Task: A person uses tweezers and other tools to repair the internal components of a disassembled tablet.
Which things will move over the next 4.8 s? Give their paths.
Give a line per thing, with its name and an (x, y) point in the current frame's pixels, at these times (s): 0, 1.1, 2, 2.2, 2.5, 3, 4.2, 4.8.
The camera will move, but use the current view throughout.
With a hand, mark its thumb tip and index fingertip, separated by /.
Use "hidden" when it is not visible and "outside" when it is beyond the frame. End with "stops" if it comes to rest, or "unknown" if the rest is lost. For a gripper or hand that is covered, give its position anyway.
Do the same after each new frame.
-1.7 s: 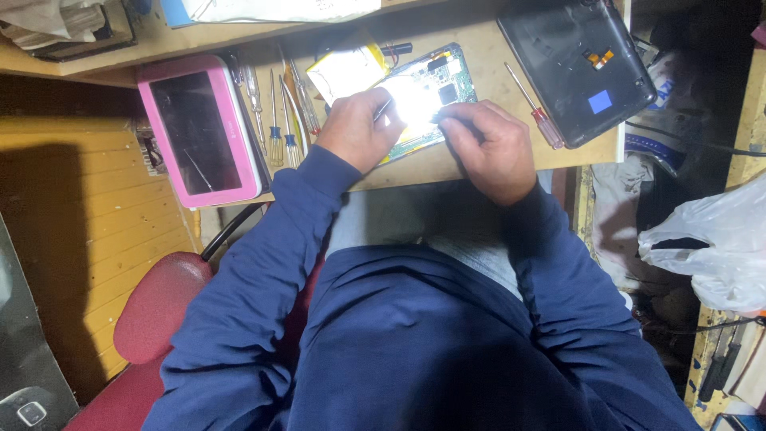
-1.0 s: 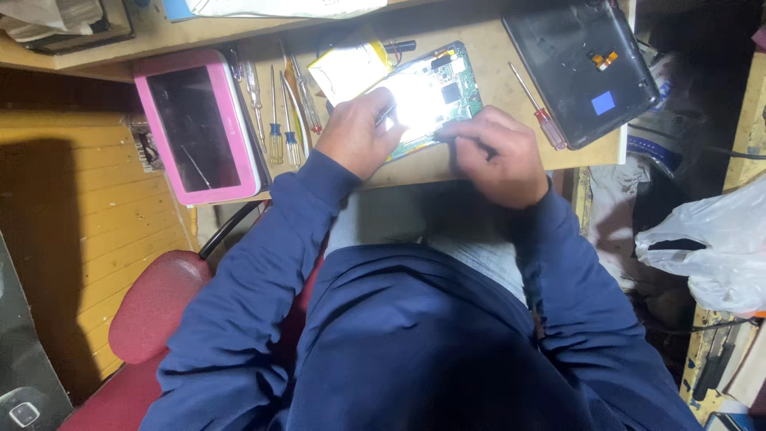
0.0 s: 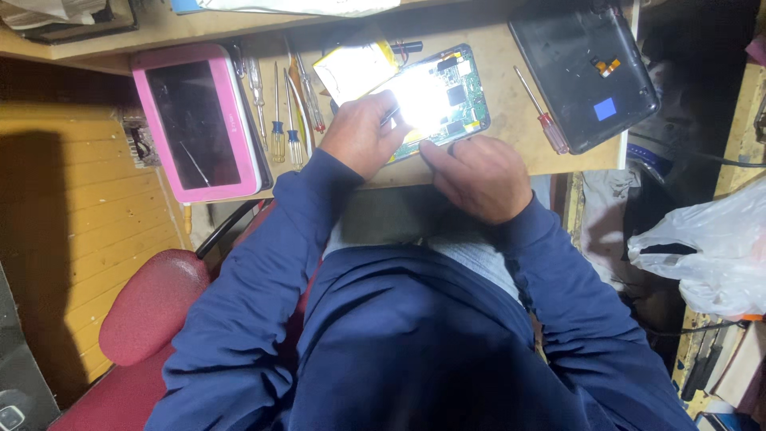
flat metal pry tool: (390, 116) (390, 118) hidden hidden hidden (408, 147) (388, 146) (375, 158)
left hand: (405, 124)/(397, 126) (405, 122)/(397, 123) (401, 134)/(392, 127) (406, 147)/(396, 142) (405, 156)/(394, 149) (402, 155)/(393, 149) (407, 149)/(406, 143) (400, 170)/(410, 164)
right hand: (437, 163)/(419, 142) (428, 158)/(407, 142) (442, 148)/(443, 132) (437, 148)/(442, 141) (437, 145)/(444, 139) (434, 149)/(437, 138) (422, 151)/(433, 144) (421, 155)/(432, 145)

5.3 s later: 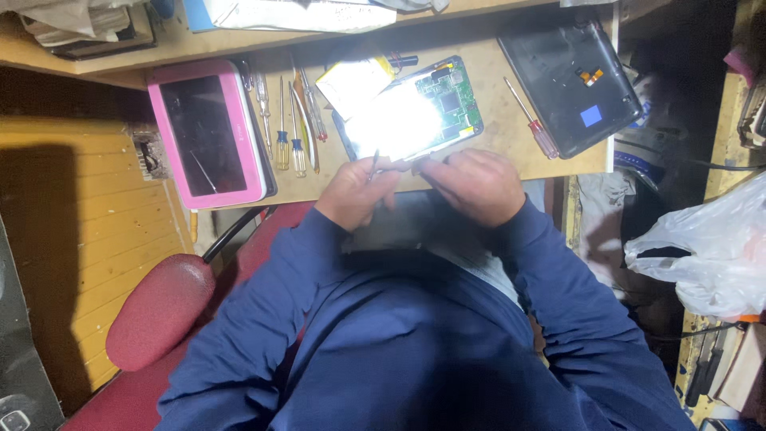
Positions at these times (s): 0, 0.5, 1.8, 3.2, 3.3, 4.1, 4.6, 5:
opened tablet with green circuit board: (408, 114) (408, 114) (412, 112) (408, 146) (410, 148) (403, 145) stops
small metal tweezers: hidden hidden hidden (468, 183) (476, 176) (460, 99) (476, 100) (476, 100)
flat metal pry tool: (375, 164) hidden hidden hidden hidden hidden (463, 230) (576, 191)
left hand: (396, 174)/(408, 165) (396, 170)/(390, 152) (441, 123)/(409, 92) (425, 165)/(436, 153) (426, 170)/(441, 153) (387, 204)/(401, 185) (457, 243)/(450, 247) (437, 176)/(434, 159)
right hand: (426, 173)/(422, 167) (435, 180)/(430, 171) (486, 122)/(488, 101) (485, 183)/(473, 175) (488, 179)/(478, 165) (470, 105)/(466, 96) (465, 240)/(451, 216) (607, 173)/(566, 179)

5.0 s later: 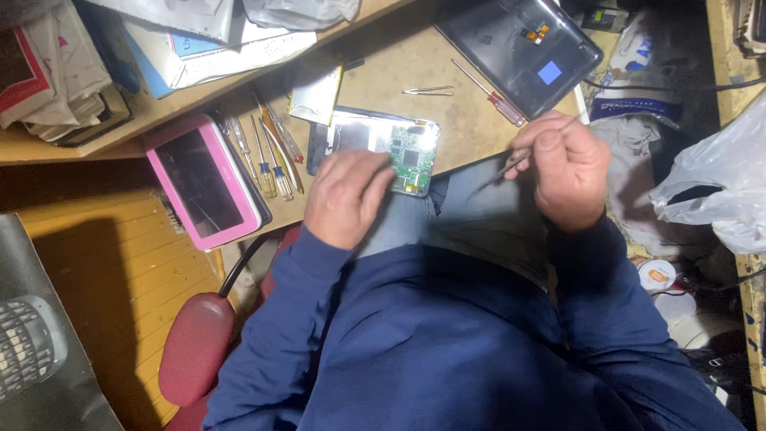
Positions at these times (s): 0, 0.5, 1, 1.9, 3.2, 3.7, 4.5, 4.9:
flat metal pry tool: (527, 157) (452, 140) (439, 137) (507, 121) (495, 112) (493, 115) (483, 131) (482, 131)
left hand: (396, 175)/(390, 159) (408, 155)/(404, 134) (408, 159)/(406, 134) (410, 160)/(400, 133) (408, 158)/(412, 136) stops
right hand: (548, 132)/(517, 147) (463, 140)/(470, 140) (452, 139)/(450, 135) (517, 105)/(492, 120) (497, 100)/(482, 115) (497, 103)/(482, 118) (476, 126)/(465, 128) (475, 125)/(463, 128)

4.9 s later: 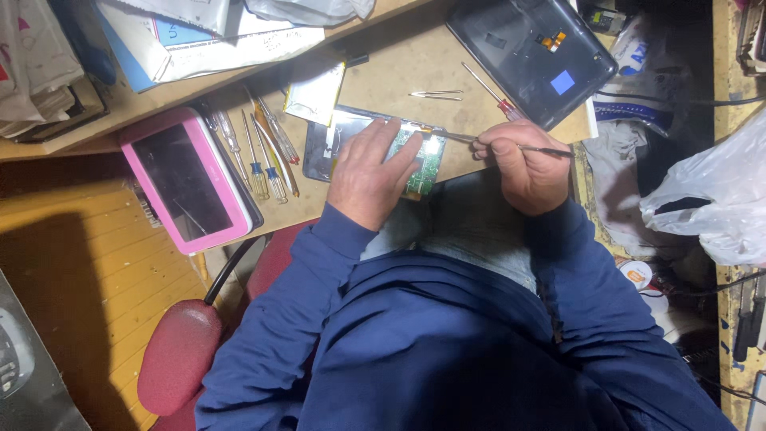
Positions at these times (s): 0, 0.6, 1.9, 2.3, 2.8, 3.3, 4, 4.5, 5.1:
flat metal pry tool: (503, 144) (474, 137) (423, 135) (441, 136) (464, 144) (462, 139) (499, 144) (535, 149) (502, 168)
left hand: (414, 161)/(418, 138) (415, 162)/(417, 138) (417, 161)/(414, 139) (417, 164)/(414, 137) (417, 143)/(414, 147) (439, 134)/(430, 142) (419, 163)/(422, 149) (441, 184)/(439, 151) (434, 180)/(439, 167)
right hand: (496, 138)/(481, 139) (459, 137)/(461, 132) (429, 142)/(433, 134) (442, 138)/(440, 131) (448, 149)/(458, 135) (444, 152)/(458, 138) (513, 121)/(505, 158) (515, 141)/(493, 163) (471, 171)/(457, 171)

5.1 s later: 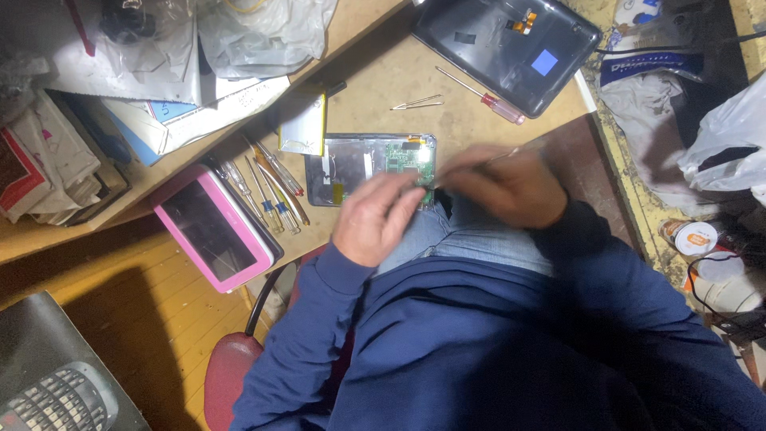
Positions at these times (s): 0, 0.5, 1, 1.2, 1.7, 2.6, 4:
flat metal pry tool: (479, 166) (486, 137) (512, 129) (491, 122) (447, 107) (440, 99) (440, 99)
clear-handled screwdriver with red cap: (278, 168) (278, 168) (278, 168) (278, 168) (278, 164) (279, 156) (463, 162)
left hand: (419, 189)/(424, 174) (410, 182)/(405, 161) (403, 178)/(402, 157) (404, 177)/(403, 155) (391, 154)/(385, 137) (284, 174)/(282, 190) (405, 168)/(409, 151)
right hand: (453, 173)/(441, 175) (465, 136)/(456, 143) (481, 125)/(475, 136) (480, 139)/(500, 147) (454, 127)/(472, 119) (446, 145)/(454, 153) (444, 163)/(439, 149)

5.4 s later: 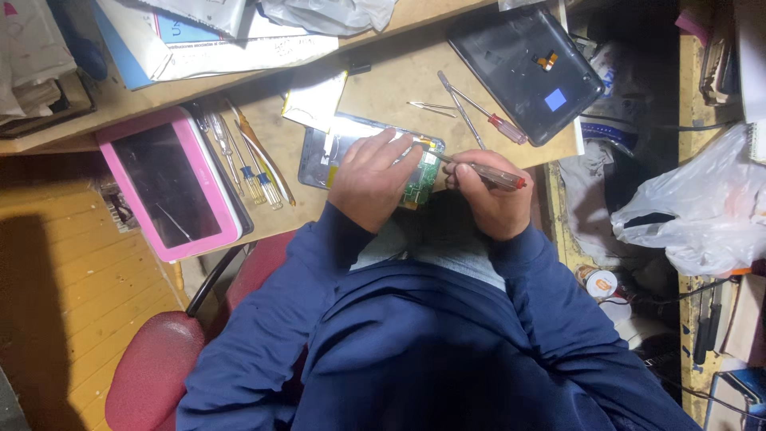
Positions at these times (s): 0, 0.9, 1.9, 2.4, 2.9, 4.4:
left hand: (409, 163)/(421, 150) (420, 153)/(428, 152) (423, 145)/(423, 150) (420, 148)/(421, 153) (426, 151)/(424, 147) (417, 146)/(422, 144)

